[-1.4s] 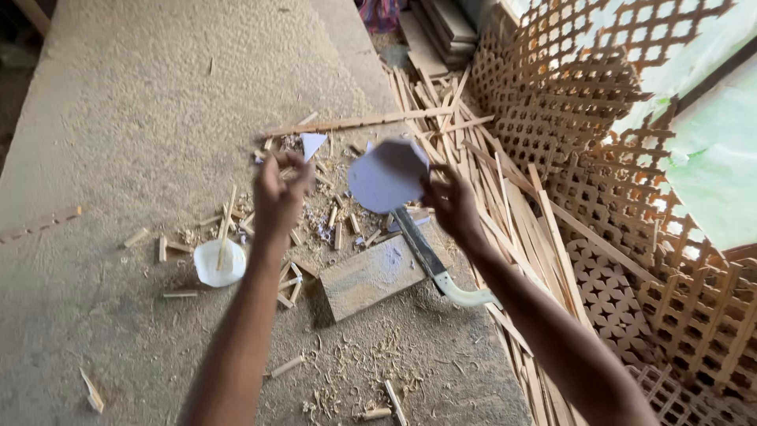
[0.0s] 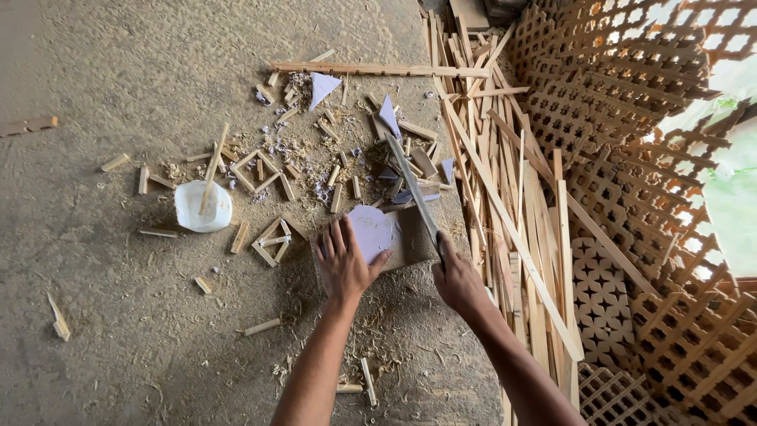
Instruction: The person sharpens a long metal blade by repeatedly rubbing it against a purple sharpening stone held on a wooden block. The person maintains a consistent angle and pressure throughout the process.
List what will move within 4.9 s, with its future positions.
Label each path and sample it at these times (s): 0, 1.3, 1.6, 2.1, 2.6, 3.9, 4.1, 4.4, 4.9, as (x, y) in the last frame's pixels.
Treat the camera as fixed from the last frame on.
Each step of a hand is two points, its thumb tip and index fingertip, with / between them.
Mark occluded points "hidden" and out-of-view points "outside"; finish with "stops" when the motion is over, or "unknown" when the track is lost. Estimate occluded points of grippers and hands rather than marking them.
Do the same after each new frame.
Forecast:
long metal blade with white handle: (423, 211) (377, 213) (384, 221) (387, 219) (395, 233) (400, 244) (382, 207) (402, 242) (394, 222)
left hand: (391, 254)/(346, 219) (388, 256)/(352, 218) (390, 258)/(356, 219) (387, 258)/(358, 221) (390, 257)/(360, 222) (389, 255)/(363, 218) (389, 258)/(362, 217) stops
right hand: (433, 269)/(435, 234) (392, 260)/(391, 235) (397, 264)/(395, 236) (404, 264)/(400, 239) (412, 276)/(407, 248) (411, 289)/(409, 260) (397, 247)/(394, 225) (408, 289)/(404, 259) (397, 258)/(396, 236)

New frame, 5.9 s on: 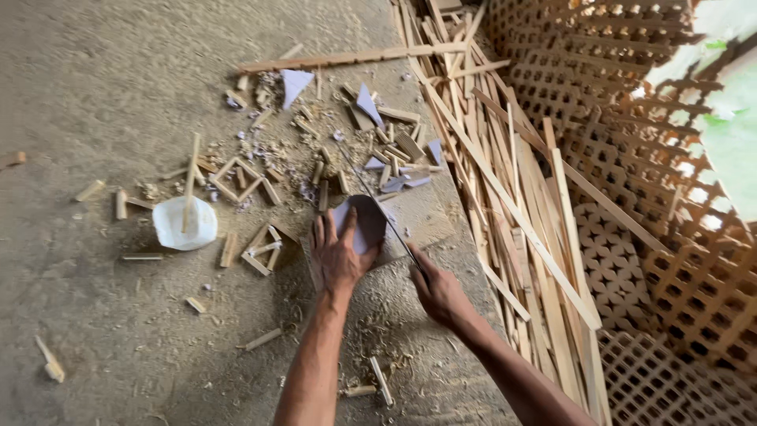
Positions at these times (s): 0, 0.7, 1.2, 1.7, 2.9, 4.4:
long metal blade with white handle: (393, 227) (408, 252) (409, 254) (384, 214) (403, 240) (444, 252)
left hand: (380, 247)/(354, 207) (379, 249)/(356, 212) (379, 247)/(354, 210) (378, 247)/(351, 211) (377, 248)/(350, 212) (391, 232)/(344, 206)
right hand: (409, 271)/(403, 242) (414, 290)/(406, 260) (425, 303)/(415, 269) (390, 250)/(383, 225) (420, 277)/(412, 251) (454, 292)/(454, 270)

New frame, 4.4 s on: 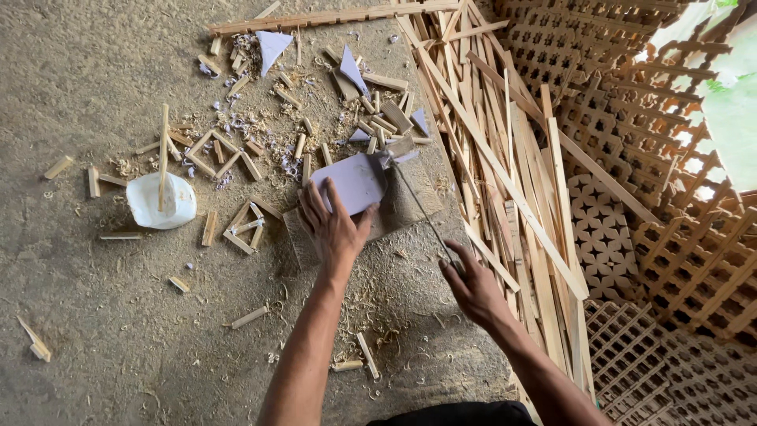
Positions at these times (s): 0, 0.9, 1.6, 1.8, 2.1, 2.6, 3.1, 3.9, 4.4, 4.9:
purple polygonal board: (350, 186) (344, 202) (336, 207) (341, 200) (344, 200) (343, 199) (344, 196) stops
long metal blade with white handle: (432, 227) (439, 243) (407, 225) (383, 210) (350, 181) (345, 163) (363, 172) (362, 177) (369, 182) (369, 176)
left hand: (377, 207)/(328, 180) (383, 235)/(321, 172) (369, 208)/(309, 187) (367, 220)/(319, 181) (349, 213)/(324, 176) (352, 204)/(322, 172) (359, 195)/(327, 171) (374, 215)/(340, 186) (377, 215)/(342, 181) (376, 214)/(346, 178)
right hand: (440, 268)/(441, 245) (478, 290)/(466, 276) (427, 260)/(420, 246) (402, 252)/(396, 226) (381, 234)/(373, 206) (374, 216)/(367, 186) (390, 232)/(379, 203) (391, 228)/(379, 199) (404, 242)/(389, 209) (395, 232)/(383, 201)

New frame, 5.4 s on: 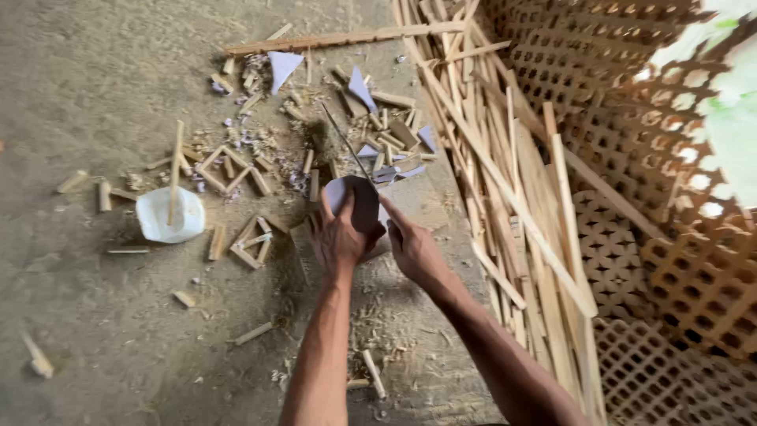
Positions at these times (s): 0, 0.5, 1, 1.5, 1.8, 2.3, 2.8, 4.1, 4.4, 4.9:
purple polygonal board: (350, 207) (349, 203) (351, 206) (337, 196) (344, 197) (340, 229) (334, 224) (334, 186) stops
long metal blade with white handle: (367, 176) (367, 177) (395, 223) (419, 249) (491, 241) (446, 264) (426, 235) (374, 177) (375, 172) (387, 201)
rectangular wooden block: (373, 225) (373, 225) (373, 225) (373, 225) (373, 225) (372, 223) (371, 210) (358, 172) stops
left hand: (383, 230)/(351, 188) (382, 228)/(351, 190) (382, 231)/(355, 191) (375, 207)/(331, 177) (380, 214)/(333, 178) (379, 270)/(349, 194) (389, 241)/(345, 187) (379, 196)/(335, 158) stops
right hand: (392, 228)/(379, 197) (391, 234)/(379, 203) (418, 276)/(403, 245) (454, 305)/(441, 276) (502, 294)/(503, 270) (471, 315)/(465, 291) (438, 273)/(434, 256) (397, 230)/(389, 200) (391, 225)/(382, 191) (411, 263)/(400, 230)

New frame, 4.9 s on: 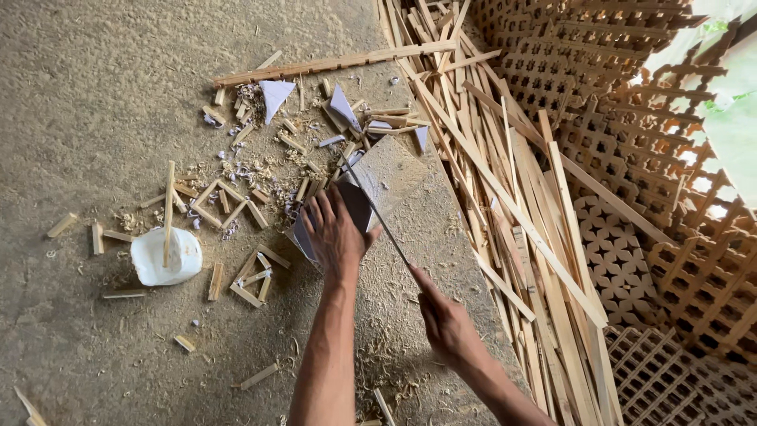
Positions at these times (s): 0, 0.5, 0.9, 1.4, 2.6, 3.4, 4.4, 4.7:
purple polygonal board: (334, 218) (334, 216) (334, 216) (332, 216) (323, 208) stops
long metal blade with white handle: (392, 239) (366, 196) (379, 214) (383, 222) (367, 196) (356, 186) (396, 200) (382, 206)
left hand: (384, 228)/(332, 187) (382, 230)/(332, 188) (381, 231)/(332, 187) (384, 229)/(331, 187) (365, 213)/(323, 185) (357, 216)/(330, 185) (369, 220)/(334, 176) (371, 217)/(336, 175)
right hand: (420, 303)/(407, 268) (397, 250)/(382, 216) (406, 264)/(392, 233) (408, 277)/(395, 243) (405, 241)/(387, 216) (386, 236)/(376, 207) (418, 240)/(414, 213) (407, 244)/(401, 220)

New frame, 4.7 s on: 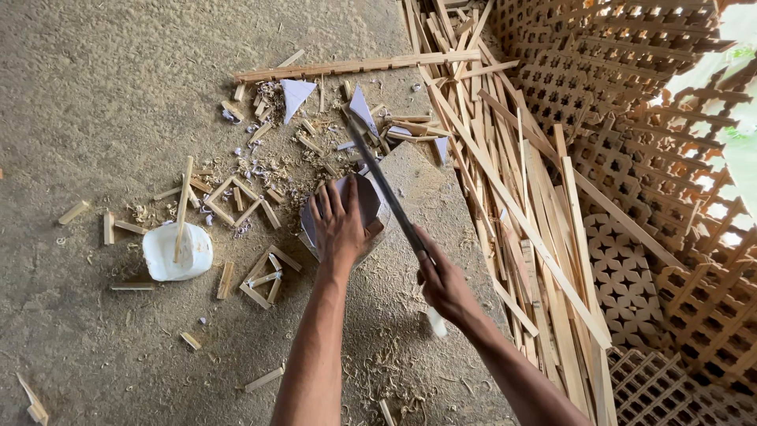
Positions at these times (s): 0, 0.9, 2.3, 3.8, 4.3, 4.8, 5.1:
long metal blade with white handle: (400, 215) (379, 188) (406, 233) (417, 259) (491, 308) (468, 288) (460, 283)
left hand: (385, 224)/(353, 180) (376, 213)/(353, 186) (388, 217)/(348, 177) (360, 216)/(353, 182) (399, 225)/(358, 179) (387, 242)/(346, 187) (381, 224)/(343, 187)
right hand: (423, 256)/(418, 231) (396, 229)/(385, 197) (430, 276)/(422, 246) (441, 321)/(436, 284) (516, 368)/(511, 336) (495, 349)/(481, 325) (485, 338)/(476, 308)

